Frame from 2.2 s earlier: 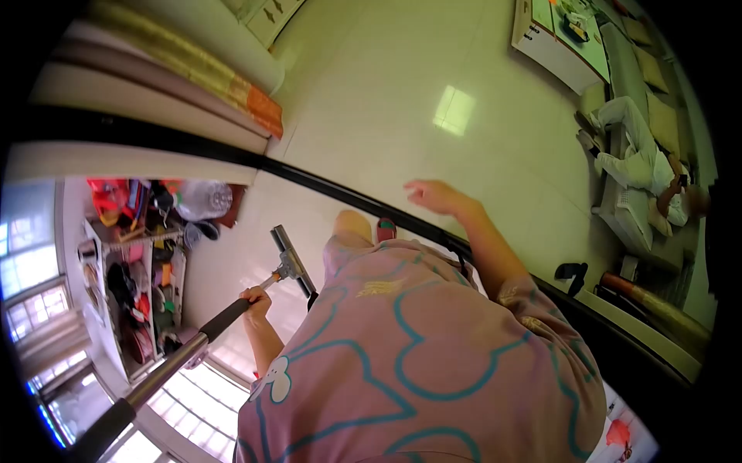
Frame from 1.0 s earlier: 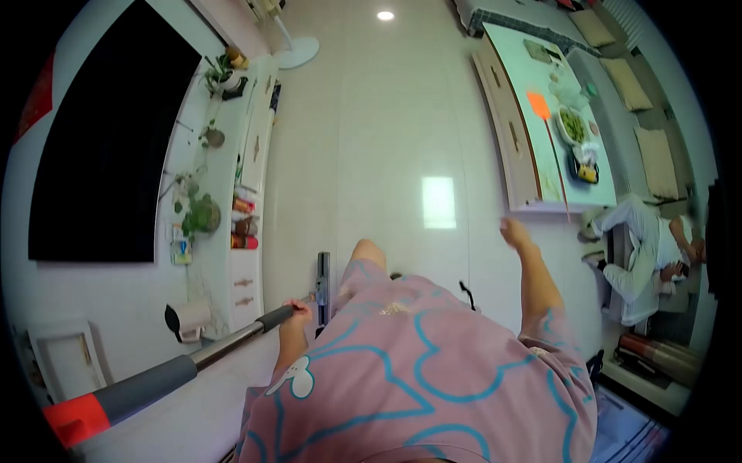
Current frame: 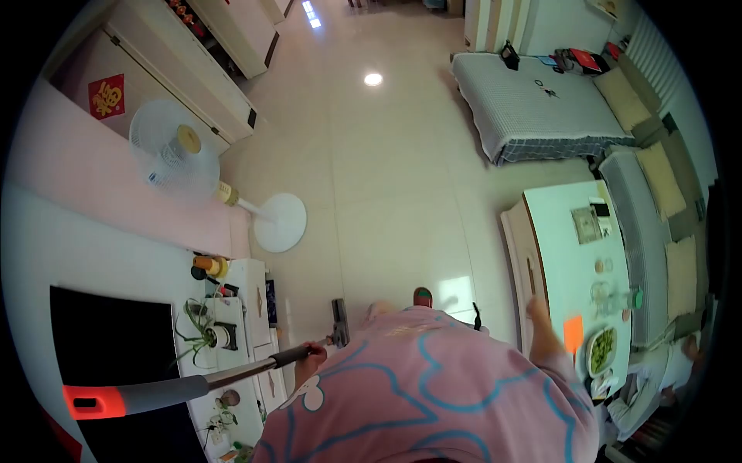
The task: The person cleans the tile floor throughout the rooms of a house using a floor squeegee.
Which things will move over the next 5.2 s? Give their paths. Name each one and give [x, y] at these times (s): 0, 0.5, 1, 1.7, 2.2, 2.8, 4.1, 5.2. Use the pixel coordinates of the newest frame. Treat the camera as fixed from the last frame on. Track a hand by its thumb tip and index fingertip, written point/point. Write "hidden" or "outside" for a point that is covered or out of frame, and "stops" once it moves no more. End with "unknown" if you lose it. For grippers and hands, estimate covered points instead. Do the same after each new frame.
gray floor squeegee mop with metal pole and orange tip: [291, 355] [298, 191] [290, 109] [275, 52] [274, 28] [286, 2] outside outside
left hand: [305, 342]/[305, 347] [308, 188]/[307, 190] [298, 102]/[298, 101] [278, 52]/[278, 50] [278, 28]/[278, 27] [289, 2]/[289, 2] outside outside
right hand: [527, 302]/[528, 298] [452, 108]/[454, 106] [460, 120]/[463, 124] [357, 23]/[359, 25] [379, 28]/[381, 31] outside outside outside

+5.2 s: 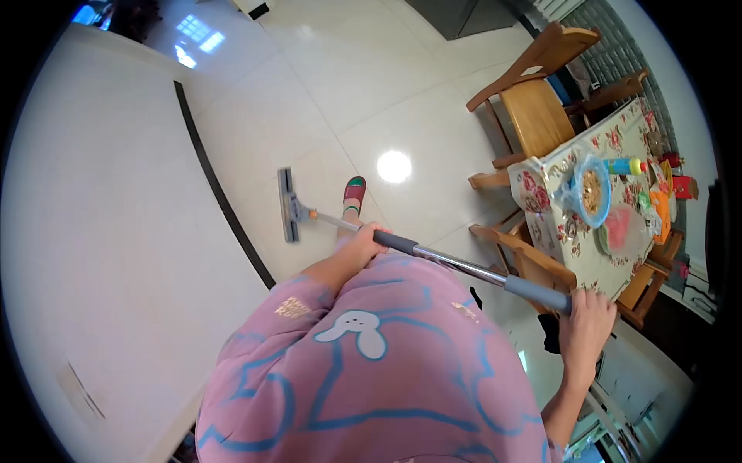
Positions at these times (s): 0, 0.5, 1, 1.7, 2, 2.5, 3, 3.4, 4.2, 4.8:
gray floor squeegee mop with metal pole and orange tip: [394, 242] [308, 94] [348, 140] [423, 280] [406, 142] [425, 185] [440, 288] [423, 172] [383, 254] [347, 183]
left hand: [384, 244]/[383, 234] [316, 123]/[315, 116] [361, 175]/[360, 161] [426, 333]/[426, 332] [411, 178]/[422, 168] [422, 250]/[421, 251] [433, 359]/[436, 359] [427, 235]/[427, 236] [398, 278]/[399, 280] [342, 173]/[348, 178]
right hand: [573, 305]/[578, 302] [388, 173]/[392, 168] [402, 241]/[406, 226] [447, 417]/[452, 409] [436, 264]/[442, 255] [433, 322]/[437, 311] [433, 441]/[446, 428] [428, 311]/[439, 296] [448, 374]/[453, 368] [385, 205]/[385, 212]

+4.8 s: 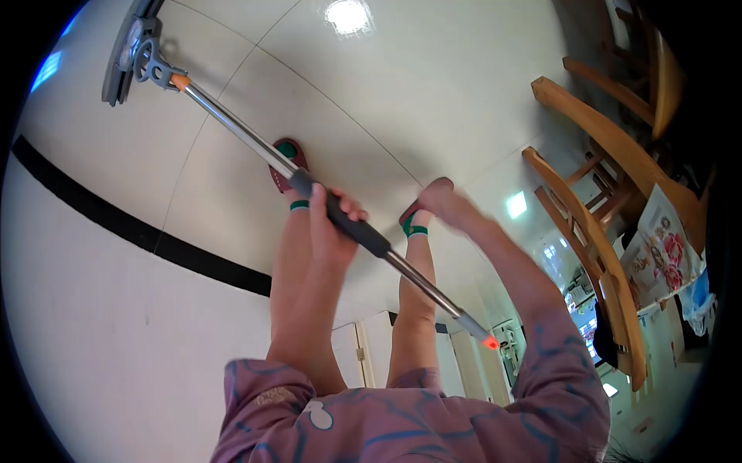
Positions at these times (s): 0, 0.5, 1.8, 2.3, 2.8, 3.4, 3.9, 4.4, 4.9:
gray floor squeegee mop with metal pole and orange tip: [340, 214] [340, 207] [339, 205] [341, 204] [346, 204] [344, 204] [333, 204] [322, 218] [318, 219]
left hand: [313, 185]/[338, 195] [326, 186]/[344, 198] [329, 185]/[345, 197] [329, 182]/[346, 194] [329, 180]/[347, 194] [328, 185]/[344, 197] [326, 187]/[341, 197] [320, 203]/[334, 211] [318, 203]/[332, 212]
right hand: [423, 200]/[423, 203] [356, 21]/[353, 4] [358, 44]/[354, 23] [419, 36]/[430, 19] [425, 43]/[430, 21] [433, 23]/[436, 25] [360, 58]/[367, 59] [310, 111]/[295, 93] [312, 111]/[294, 93]

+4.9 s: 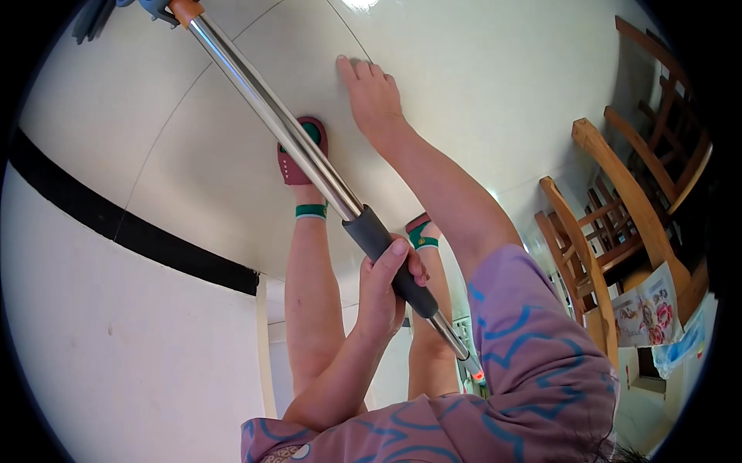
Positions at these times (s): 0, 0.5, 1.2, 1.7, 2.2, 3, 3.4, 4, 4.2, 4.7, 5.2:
gray floor squeegee mop with metal pole and orange tip: [392, 263] [393, 262] [395, 261] [391, 261] [394, 264] [399, 264] [405, 262] [408, 261] [409, 260] [409, 259] [397, 260]
right hand: [362, 90]/[345, 61] [356, 89]/[345, 65] [333, 44]/[317, 13] [347, 69]/[327, 41] [378, 157]/[359, 131] [373, 160]/[360, 135] [395, 160]/[386, 135] [421, 185]/[420, 161] [441, 189]/[440, 162] [438, 187]/[436, 161] [440, 163]/[440, 138]

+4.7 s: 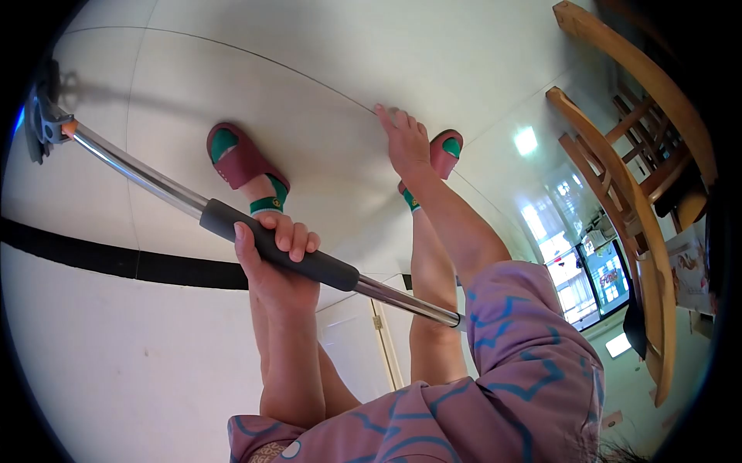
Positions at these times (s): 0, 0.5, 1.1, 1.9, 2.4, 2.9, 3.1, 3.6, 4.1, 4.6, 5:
gray floor squeegee mop with metal pole and orange tip: [279, 248] [262, 253] [230, 282] hidden outside [487, 379] [470, 455] outside [492, 386] outside hidden
left hand: [234, 224]/[267, 226] [235, 225]/[266, 227] [204, 251]/[235, 259] [104, 409]/[65, 402] [431, 416]/[432, 413] [490, 397]/[491, 396] [470, 400]/[482, 390] [529, 395]/[564, 376] [485, 421]/[489, 415] [518, 417]/[522, 418] outside
right hand: [398, 134]/[380, 105] [381, 106]/[366, 78] [290, 184]/[297, 192] outside [485, 458]/[493, 441] [503, 434]/[505, 425] [487, 450]/[490, 439] [524, 452]/[530, 429] [491, 450]/[499, 439] [521, 454]/[526, 444] outside

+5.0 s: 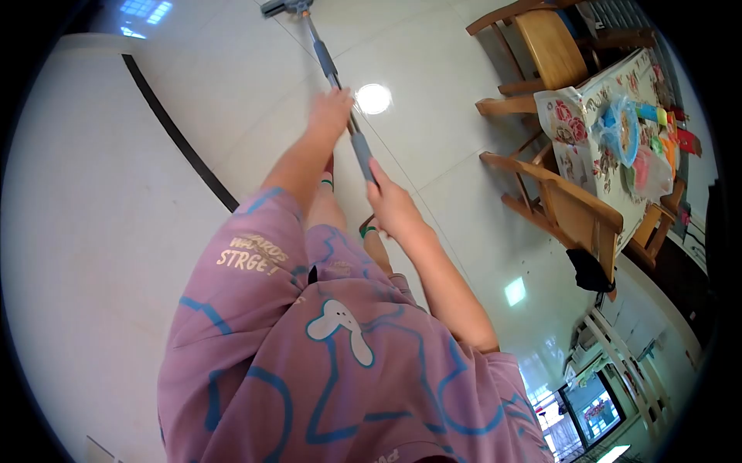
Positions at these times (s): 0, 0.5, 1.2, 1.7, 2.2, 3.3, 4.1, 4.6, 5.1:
gray floor squeegee mop with metal pole and orange tip: [326, 61] [451, 273] [194, 67] [163, 76] [297, 159] [139, 44] [221, 98] outside [233, 24]
left hand: [343, 111]/[349, 102] [491, 339]/[487, 338] [253, 92]/[258, 89] [218, 100]/[224, 96] [355, 257]/[362, 255] [173, 68]/[177, 69] [261, 166]/[260, 168] outside [210, 78]/[217, 78]
right hand: [373, 190]/[376, 169] [526, 408]/[530, 391] [257, 135]/[271, 112] [220, 130]/[222, 104] [395, 355]/[410, 320] [156, 87]/[162, 65] [275, 242]/[301, 224] outside [168, 119]/[207, 116]

